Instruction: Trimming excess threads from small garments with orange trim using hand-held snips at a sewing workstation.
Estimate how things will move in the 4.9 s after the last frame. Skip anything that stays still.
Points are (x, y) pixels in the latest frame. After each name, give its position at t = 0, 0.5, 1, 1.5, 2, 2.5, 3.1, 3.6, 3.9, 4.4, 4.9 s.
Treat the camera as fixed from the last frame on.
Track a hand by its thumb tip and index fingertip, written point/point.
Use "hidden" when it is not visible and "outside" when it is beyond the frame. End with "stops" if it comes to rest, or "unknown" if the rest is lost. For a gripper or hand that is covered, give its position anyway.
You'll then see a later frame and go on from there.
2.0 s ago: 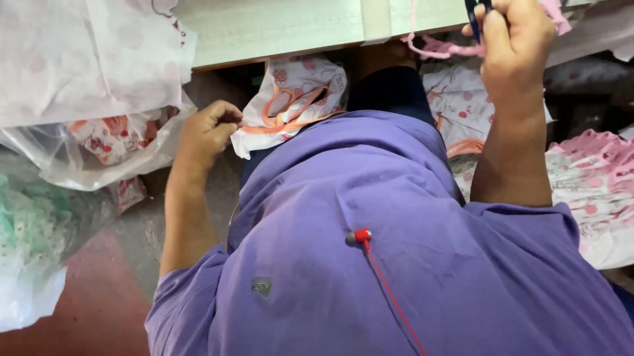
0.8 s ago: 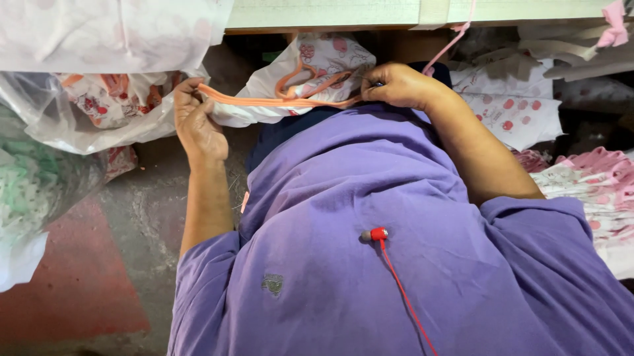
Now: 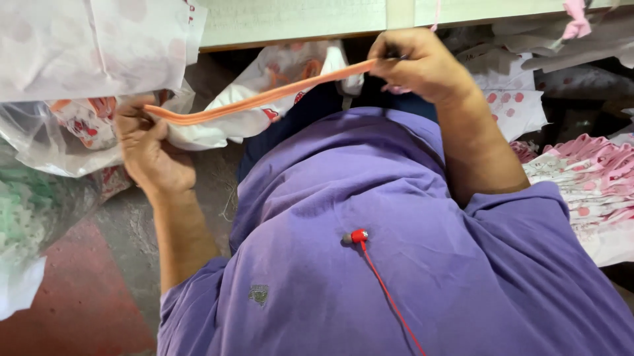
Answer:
white printed garment with orange trim: (267, 91) (283, 21) (323, 8) outside outside outside outside outside stops
black thread snips: (392, 52) outside outside outside outside outside outside outside outside (393, 7) (392, 6)
orange trim strip: (266, 97) outside outside outside outside outside outside outside stops
knotted pink fabric cord: (398, 89) (432, 45) (449, 31) (447, 36) outside outside outside outside outside outside outside
left hand: (169, 132)/(146, 105) outside outside outside outside outside outside outside/(343, 2) (348, 4)/(345, 3) outside (349, 3)/(345, 4)
right hand: (370, 67)/(376, 68) outside outside outside (397, 4)/outside (397, 3)/outside (390, 1)/outside outside outside (384, 8)/outside (383, 8)/outside

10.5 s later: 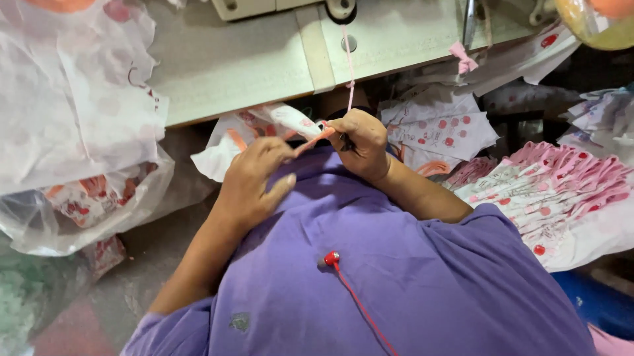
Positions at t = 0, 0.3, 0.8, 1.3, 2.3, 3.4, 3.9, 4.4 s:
white printed garment with orange trim: (253, 131) (244, 142) (240, 143) (272, 132) (300, 124) (326, 111) (333, 112) (344, 108)
black thread snips: (346, 141) (338, 149) (336, 143) (362, 119) (418, 62) (471, 55) (456, 58) (459, 63)
orange trim strip: (309, 144) (248, 159) (311, 137) (287, 142) (331, 119) (371, 104) (373, 105) (364, 105)
knotted pink fabric cord: (352, 84) (352, 86) (352, 86) (350, 88) (376, 107) (408, 96) (404, 97) (405, 104)
left hand: (296, 178)/(298, 157) (320, 141)/(321, 135) (300, 126)/(305, 135) (223, 192)/(218, 183) (185, 238)/(187, 226) (285, 178)/(282, 180) (290, 154)/(291, 166) (265, 155)/(261, 161)
right hand: (325, 130)/(325, 127) (321, 138)/(322, 134) (318, 133)/(321, 132) (339, 106)/(339, 111) (398, 56)/(402, 66) (441, 50)/(448, 58) (430, 54)/(434, 67) (436, 61)/(438, 72)

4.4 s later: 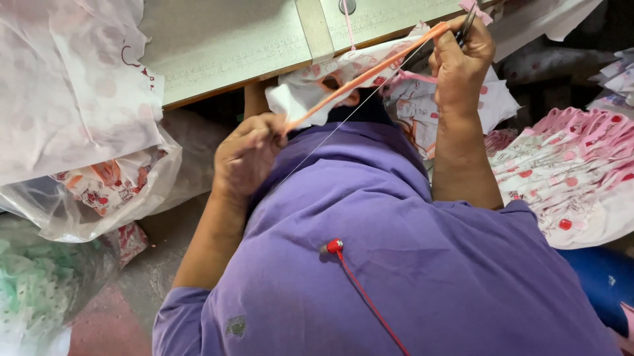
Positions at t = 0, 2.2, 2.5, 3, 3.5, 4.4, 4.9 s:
white printed garment with orange trim: (342, 84) (320, 75) (338, 82) (331, 72) (338, 107) (246, 108) (243, 113)
black thread snips: (466, 26) (382, 41) (408, 29) (393, 2) (436, 40) outside outside
orange trim strip: (363, 79) (87, 311) (165, 312) (146, 297) hidden hidden hidden
knotted pink fabric cord: (408, 76) (362, 97) (379, 88) (373, 75) (387, 65) (406, 52) (438, 39)
left hand: (262, 137)/(259, 144) outside/(30, 344) (129, 297)/(126, 280) (224, 259)/(213, 239) (262, 138)/(237, 101) (221, 71)/(230, 67) (165, 102)/(190, 68)
right hand: (440, 26)/(443, 38) (364, 51)/(365, 64) (402, 21)/(384, 22) (360, 8)/(379, 22) (397, 70)/(383, 36) outside (267, 94)/(281, 93)

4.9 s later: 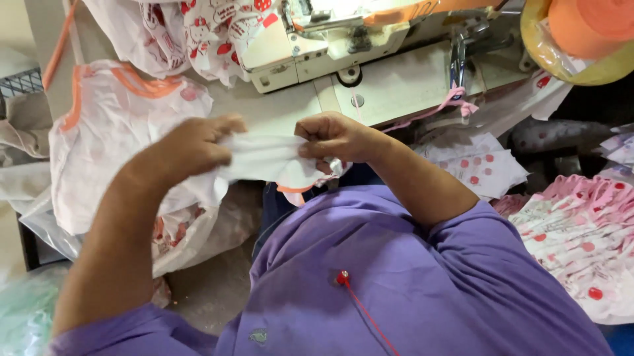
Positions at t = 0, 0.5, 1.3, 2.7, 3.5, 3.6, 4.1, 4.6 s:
white printed garment with orange trim: (277, 163) (287, 133) (291, 122) (285, 102) (281, 94) (279, 87) (276, 87) (272, 83)
left hand: (224, 154)/(243, 132) (274, 74)/(281, 47) (288, 74)/(287, 43) (252, 91)/(232, 67) (246, 61)/(235, 35) (279, 112)/(276, 74) (283, 133)/(292, 102) (237, 73)/(258, 62)
right hand: (297, 150)/(307, 149) (307, 84)/(303, 93) (299, 82)/(290, 61) (335, 113)/(338, 115) (315, 92)/(310, 85) (317, 94)/(313, 95) (326, 99)/(324, 79) (325, 79)/(318, 61)

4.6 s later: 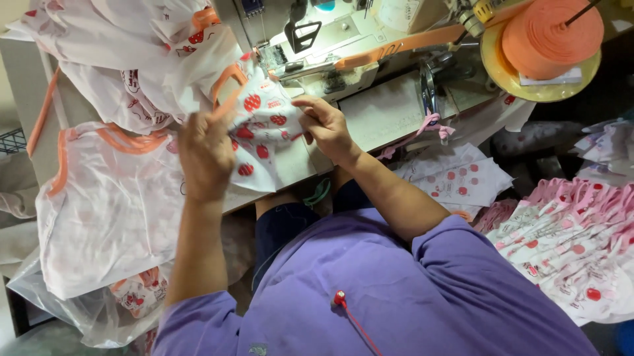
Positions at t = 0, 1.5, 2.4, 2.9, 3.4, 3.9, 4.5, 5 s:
white printed garment with orange trim: (253, 124) hidden hidden hidden (209, 107) stops
white printed garment with orange trim: (111, 203) (111, 203) (111, 203) (111, 203) (111, 203) (99, 227) (99, 217) (259, 187)
left hand: (215, 126)/(234, 114) (253, 225)/(256, 222) outside (219, 347)/(218, 336) (173, 285)/(172, 271) (178, 228)/(178, 229) (172, 252)/(173, 247) (232, 128)/(238, 119)
right hand: (301, 119)/(293, 104) (290, 179)/(284, 179) (288, 167)/(285, 166) (288, 163)/(284, 163) (241, 182)/(236, 180) (172, 146)/(154, 140) (182, 187)/(158, 176) (278, 162)/(271, 153)

